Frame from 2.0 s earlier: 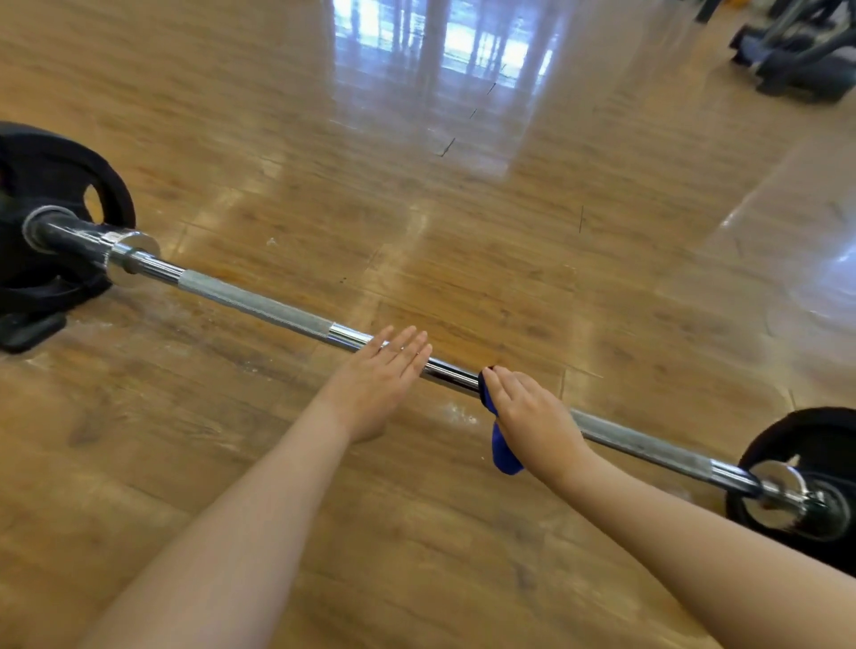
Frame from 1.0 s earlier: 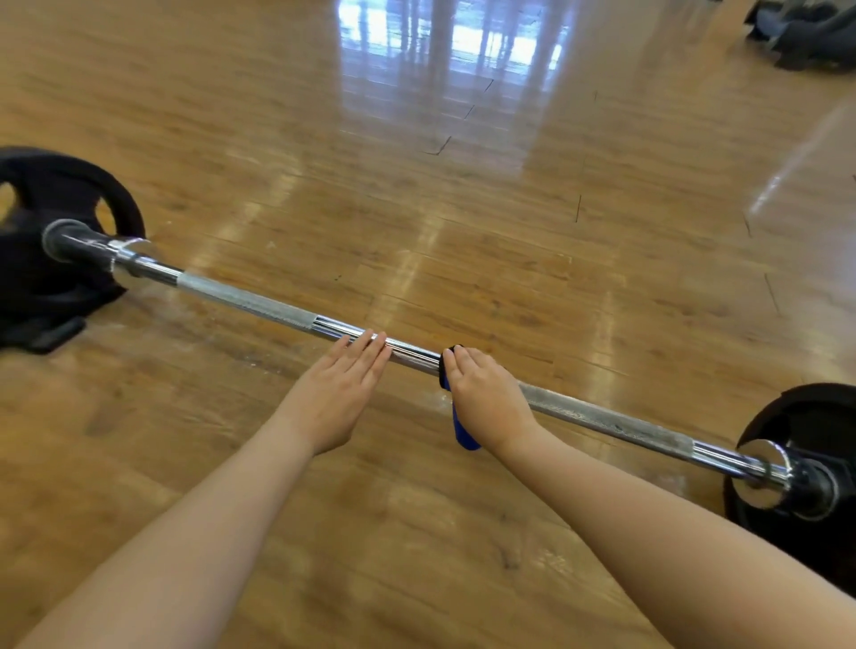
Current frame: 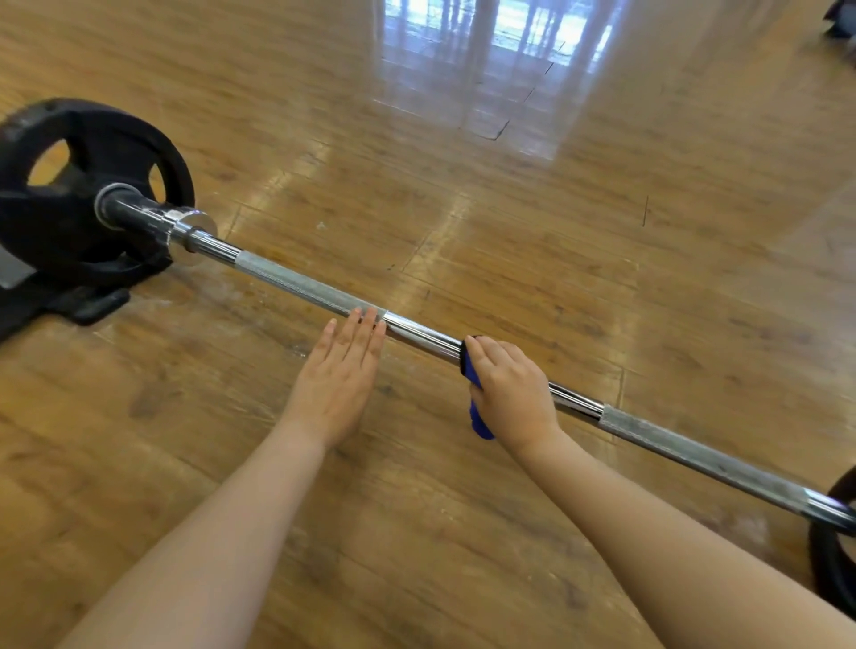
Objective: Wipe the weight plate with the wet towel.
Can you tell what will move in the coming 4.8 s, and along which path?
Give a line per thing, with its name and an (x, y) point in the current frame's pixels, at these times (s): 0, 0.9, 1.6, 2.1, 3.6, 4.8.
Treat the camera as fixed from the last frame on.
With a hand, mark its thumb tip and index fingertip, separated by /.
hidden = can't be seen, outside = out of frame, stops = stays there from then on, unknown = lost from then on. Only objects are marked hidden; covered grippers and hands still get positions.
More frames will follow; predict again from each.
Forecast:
blue and black towel: (476, 393) (483, 404) (437, 387) (726, 485) (793, 571) (805, 578)
left hand: (341, 392)/(370, 322) (371, 362)/(382, 305) (383, 362)/(403, 310) (564, 440)/(610, 370) (718, 555)/(726, 469) (725, 551)/(726, 462)
right hand: (486, 397)/(477, 352) (491, 407)/(487, 361) (444, 348)/(430, 321) (761, 502)/(722, 441) (828, 589)/(842, 515) outside/(853, 515)

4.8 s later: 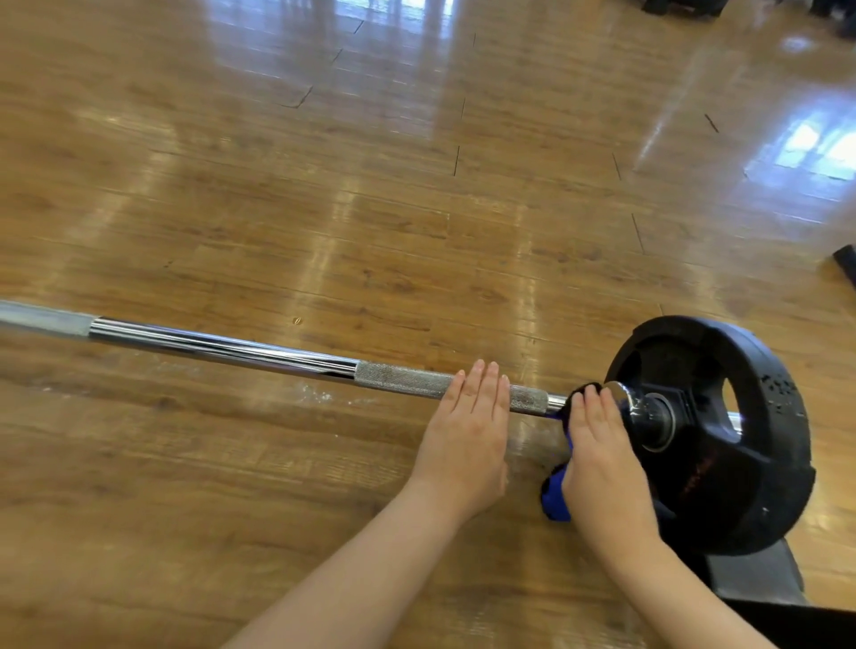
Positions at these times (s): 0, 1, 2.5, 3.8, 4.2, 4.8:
blue and black towel: (559, 471) (544, 452) (603, 473) (579, 485) (560, 479) (590, 457)
left hand: (494, 468)/(487, 386) (491, 470)/(485, 387) (485, 433)/(488, 379) (486, 379)/(508, 344) (481, 386)/(499, 367) (488, 382)/(506, 358)
right hand: (593, 450)/(590, 404) (581, 466)/(569, 403) (647, 488)/(643, 424) (629, 464)/(627, 409) (612, 484)/(604, 418) (621, 425)/(606, 380)

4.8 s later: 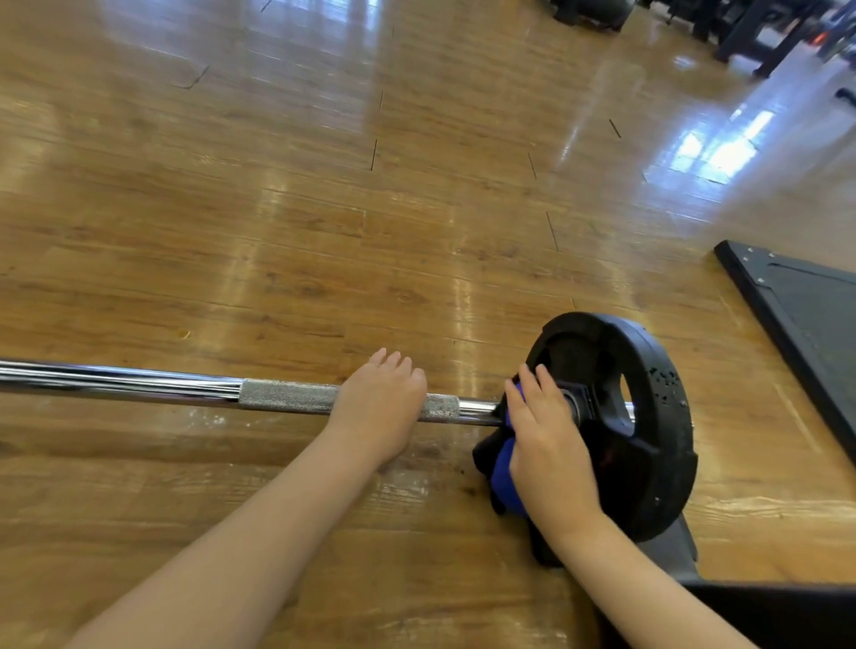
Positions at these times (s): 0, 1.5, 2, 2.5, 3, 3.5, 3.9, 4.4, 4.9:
blue and black towel: (503, 460) (513, 445) (528, 431) (526, 427) (468, 425) (436, 451) (508, 429) (519, 432) (457, 430)
left hand: (399, 390)/(418, 362) (399, 384)/(423, 354) (396, 383)/(422, 353) (397, 378)/(421, 351) (401, 381)/(422, 358) (406, 389)/(420, 359) (386, 390)/(403, 390) (390, 402)/(402, 404) (417, 401)/(434, 359)
right hand: (532, 425)/(516, 379) (536, 467)/(524, 401) (557, 471)/(535, 394) (552, 466)/(529, 386) (490, 442)/(475, 393) (457, 468)/(443, 403) (537, 451)/(530, 382) (544, 454)/(547, 386) (478, 451)/(470, 394)

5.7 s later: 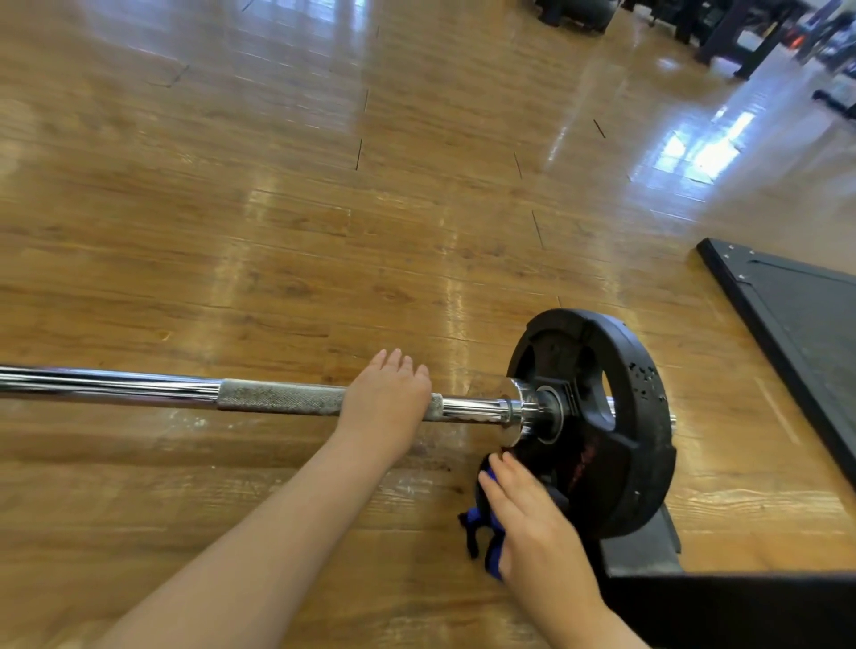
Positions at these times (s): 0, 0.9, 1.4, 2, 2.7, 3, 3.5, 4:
blue and black towel: (487, 519) (498, 422) (491, 411) (504, 438) (523, 489) (784, 372) (644, 421) (630, 393)
left hand: (404, 385)/(429, 338) (401, 389)/(431, 339) (402, 387)/(430, 341) (401, 387)/(430, 340) (410, 395)/(429, 346) (546, 381)/(528, 295) (672, 412)/(619, 323) (645, 427)/(596, 350)
right hand: (510, 525)/(487, 471) (525, 439)/(525, 377) (507, 456)/(507, 391) (533, 459)/(526, 397) (549, 444)/(541, 375) (833, 382)/outside (645, 441)/(637, 391) (629, 429)/(627, 373)

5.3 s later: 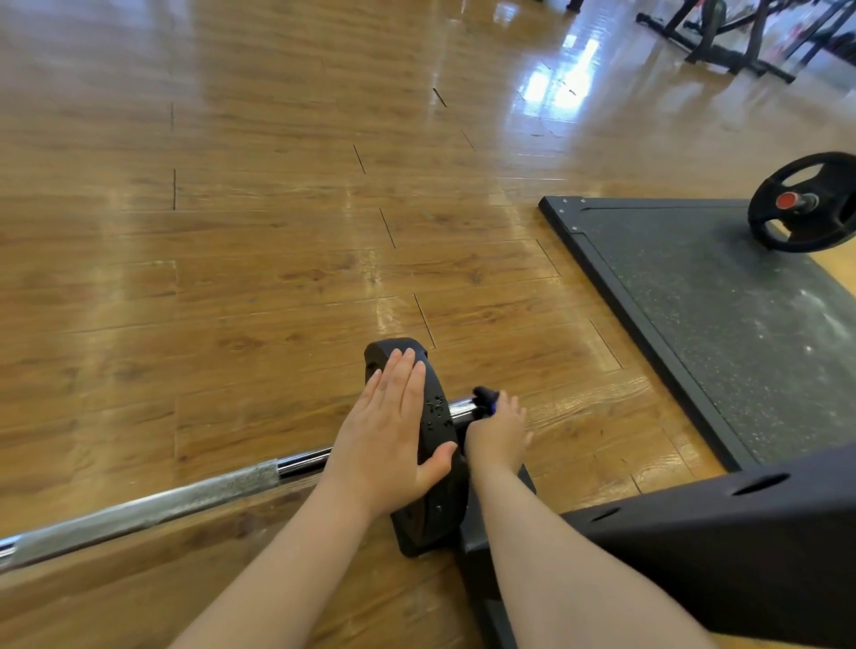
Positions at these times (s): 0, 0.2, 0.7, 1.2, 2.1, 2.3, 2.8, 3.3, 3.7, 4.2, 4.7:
blue and black towel: (484, 401) (481, 403) (472, 406) (464, 415) (466, 412) (473, 399) (21, 570) outside outside outside outside
left hand: (446, 443)/(411, 373) (438, 443)/(406, 371) (443, 446)/(412, 371) (444, 447)/(411, 374) (448, 433)/(414, 350) (409, 455)/(392, 373) outside outside unknown
right hand: (492, 423)/(512, 380) (441, 425)/(425, 389) (477, 430)/(490, 375) (473, 432)/(486, 380) (471, 423)/(469, 390) (485, 412)/(468, 384) (58, 541)/outside outside outside outside outside

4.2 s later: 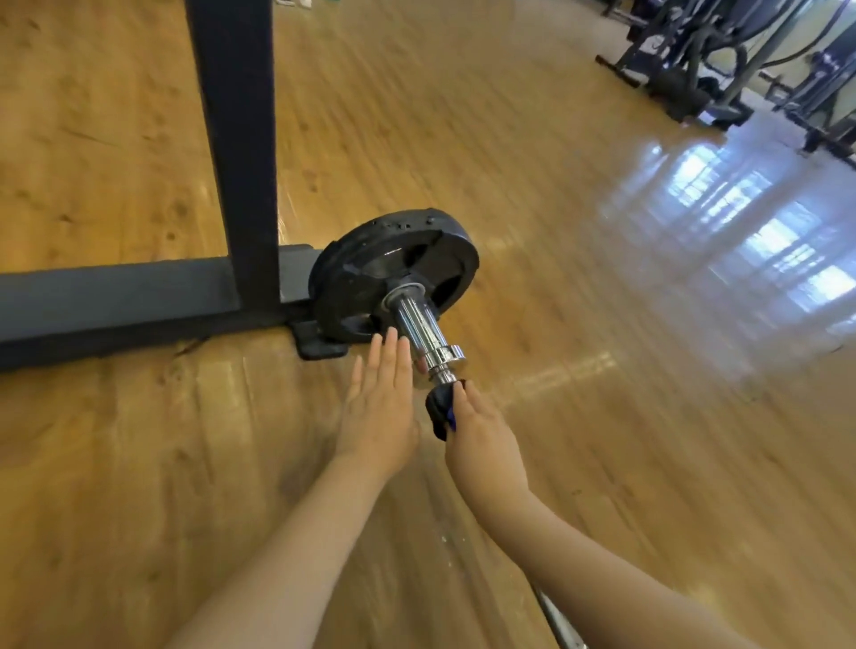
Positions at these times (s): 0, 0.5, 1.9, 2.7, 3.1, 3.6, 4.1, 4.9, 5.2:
blue and black towel: (441, 408) (448, 422) (446, 425) (429, 402) (427, 404) (404, 385) (397, 358) (403, 373) (390, 354)
left hand: (403, 389)/(393, 327) (426, 377)/(452, 316) (402, 354)/(439, 309) (406, 367)/(435, 312) (383, 390)/(419, 330) (375, 327)/(407, 289) (371, 331)/(399, 289) (372, 332)/(395, 296) (372, 332)/(399, 297)
right hand: (456, 416)/(452, 382) (463, 413)/(458, 400) (456, 450)/(468, 402) (450, 403)/(468, 361) (440, 424)/(456, 389) (409, 403)/(422, 360) (407, 323)/(426, 287) (407, 387)/(403, 342) (395, 318)/(397, 276)

